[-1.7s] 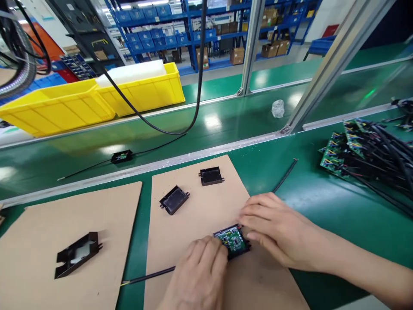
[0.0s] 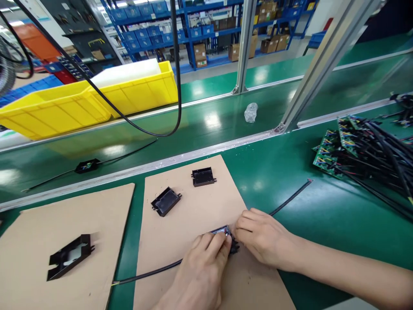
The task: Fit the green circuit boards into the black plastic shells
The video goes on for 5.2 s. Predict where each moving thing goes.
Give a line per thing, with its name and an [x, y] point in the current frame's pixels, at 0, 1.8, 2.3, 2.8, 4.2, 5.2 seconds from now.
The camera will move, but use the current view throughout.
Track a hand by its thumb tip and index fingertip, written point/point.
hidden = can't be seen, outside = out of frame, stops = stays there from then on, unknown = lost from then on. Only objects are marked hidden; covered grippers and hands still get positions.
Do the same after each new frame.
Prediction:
black plastic shell: [223, 239] [65, 158] stops
black plastic shell: [203, 177] hidden hidden hidden [207, 205] [207, 205]
green circuit board with cables: [221, 234] [65, 156] stops
green circuit board with cables: hidden hidden outside hidden [243, 182] [226, 245]
green circuit board with cables: hidden hidden outside hidden [235, 190] [234, 264]
green circuit board with cables: hidden hidden outside hidden [241, 211] [241, 284]
green circuit board with cables: hidden hidden outside hidden [249, 236] [246, 299]
right hand: [239, 235]/[240, 243] [381, 120]/[382, 117] outside unknown

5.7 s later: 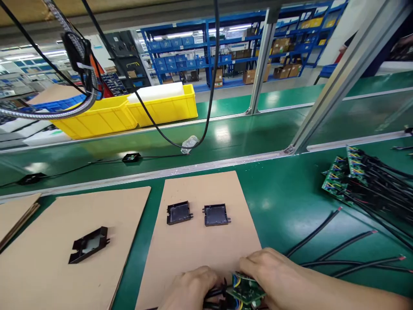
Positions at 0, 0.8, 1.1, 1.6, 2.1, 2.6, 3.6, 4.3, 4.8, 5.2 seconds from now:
black plastic shell: [216, 214] [219, 221] [223, 228] [217, 224] [218, 233] [220, 232] [221, 232] [225, 230] [222, 229] [220, 226]
green circuit board with cables: [244, 282] [233, 252] [225, 239] [211, 226] [215, 222] [217, 225] [224, 228] [224, 227] [221, 224] [219, 221]
green circuit board with cables: [247, 294] [246, 271] [240, 263] stops
green circuit board with cables: [245, 304] [248, 289] stops
left hand: outside/[227, 294] [210, 233]/[221, 215] [220, 251]/[218, 226] [217, 234]/[218, 236] [213, 245]/[217, 223] [204, 242]/[210, 232] [199, 244]/[211, 233] [207, 241]/[219, 236] [208, 250]/[226, 237] [212, 248]/[227, 235]
right hand: [262, 302]/[247, 287] [240, 255]/[258, 261] [236, 241]/[244, 251] [226, 241]/[218, 234] [226, 233]/[224, 231] [227, 229]/[222, 233] [227, 229]/[225, 233] [220, 241]/[219, 218] [235, 250]/[227, 224] [244, 225]/[249, 233]

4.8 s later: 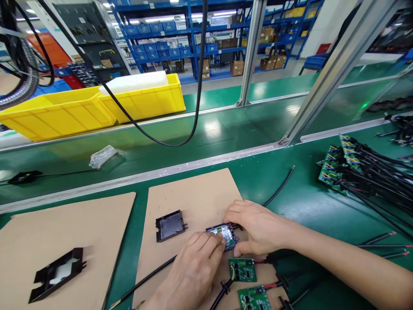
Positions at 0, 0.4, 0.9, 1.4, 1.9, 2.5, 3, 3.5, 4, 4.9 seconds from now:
black plastic shell: [222, 238] [221, 237] [222, 235] [227, 236] [226, 238] [131, 162] stops
black plastic shell: [170, 226] [170, 226] [170, 226] [170, 226] [170, 226] [170, 226] [181, 234] [192, 242] [204, 252] [206, 251]
green circuit board with cables: [222, 236] [221, 235] [220, 231] [227, 236] [226, 239] [131, 162] stops
green circuit board with cables: [243, 270] [243, 270] [243, 270] [243, 270] [243, 270] [243, 270] [230, 262] [217, 255] [205, 248] [205, 252]
left hand: [207, 260]/[226, 243] [211, 258]/[227, 241] [211, 259]/[230, 232] [211, 262]/[231, 229] [222, 253]/[227, 224] [179, 172]/[178, 158] unknown
right hand: [237, 257]/[226, 228] [245, 227]/[251, 236] [240, 231]/[242, 239] [240, 231]/[239, 233] [238, 231]/[237, 234] [252, 153]/[245, 144] [248, 261]/[247, 264] [222, 242]/[215, 228] [213, 259]/[211, 246] [214, 249]/[211, 248]

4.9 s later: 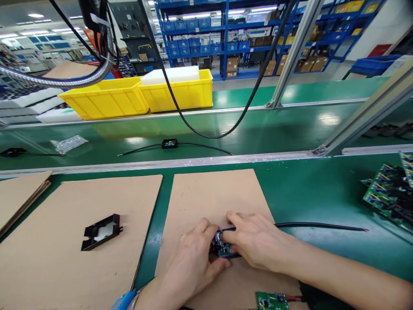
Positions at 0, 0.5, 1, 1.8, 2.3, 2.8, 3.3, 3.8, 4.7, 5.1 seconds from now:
black plastic shell: [225, 244] [229, 245] [225, 244] [224, 252] [238, 246] [238, 243] [231, 237] [236, 237] [238, 248] [233, 245]
green circuit board with cables: [224, 245] [229, 245] [226, 244] [226, 252] [239, 245] [239, 242] [230, 233] [235, 231] [241, 249] [236, 246]
left hand: [224, 261]/[221, 233] [217, 249]/[210, 258] [202, 257]/[212, 239] [208, 245]/[213, 255] [225, 263]/[241, 249] [226, 268]/[239, 251] [233, 261]/[243, 247] [222, 254]/[247, 234] [220, 259]/[227, 222] [210, 250]/[213, 222]
right hand: [234, 244]/[231, 242] [233, 238]/[231, 244] [233, 236]/[228, 242] [213, 242]/[213, 240] [247, 264]/[237, 234] [260, 242]/[250, 224] [252, 238]/[259, 248] [252, 238]/[259, 248] [253, 240]/[248, 240] [257, 234]/[252, 233]

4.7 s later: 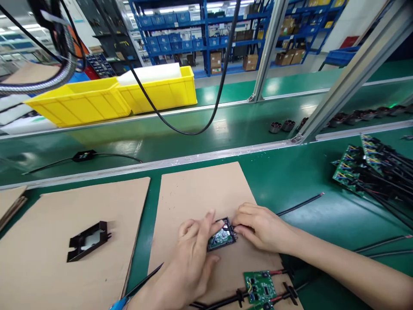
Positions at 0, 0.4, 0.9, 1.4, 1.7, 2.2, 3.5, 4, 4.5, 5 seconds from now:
black plastic shell: [221, 234] [216, 232] [153, 151] stops
black plastic shell: [88, 241] [88, 241] [106, 235] [124, 229] [227, 237] [217, 237] [217, 237] [218, 236] [215, 237] [214, 238]
green circuit board with cables: [221, 235] [216, 232] [156, 150] stops
green circuit board with cables: [259, 287] [259, 287] [259, 287] [253, 282] [257, 278] [222, 245] [216, 237] [218, 237] [217, 237] [214, 238]
left hand: [208, 248]/[211, 213] [198, 241]/[200, 215] [156, 175]/[156, 157] [138, 233]/[136, 209] [238, 252]/[234, 221] [227, 249]/[229, 252] [207, 248]/[213, 223] [202, 240]/[209, 234] [196, 243]/[205, 236] [194, 242]/[206, 236]
right hand: [238, 227]/[234, 227] [241, 220]/[237, 220] [248, 155]/[241, 148] [257, 271]/[259, 280] [262, 266]/[259, 269] [244, 246]/[231, 239] [224, 232]/[224, 235] [226, 230]/[223, 235] [224, 229]/[224, 237] [211, 236]/[207, 223]

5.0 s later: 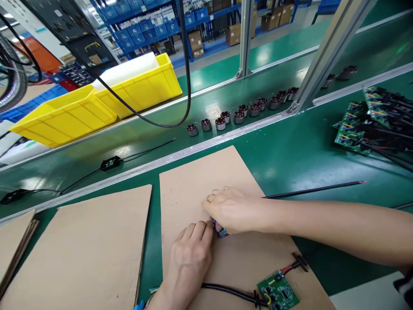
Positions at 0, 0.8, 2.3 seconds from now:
black plastic shell: [220, 226] [229, 219] [227, 220]
green circuit board with cables: [220, 227] [228, 216] [225, 216]
left hand: [201, 234]/[212, 226] [221, 238]/[238, 226] [220, 238]/[235, 216]
right hand: [216, 226]/[211, 214] [241, 234]/[233, 219] [247, 216]/[244, 220]

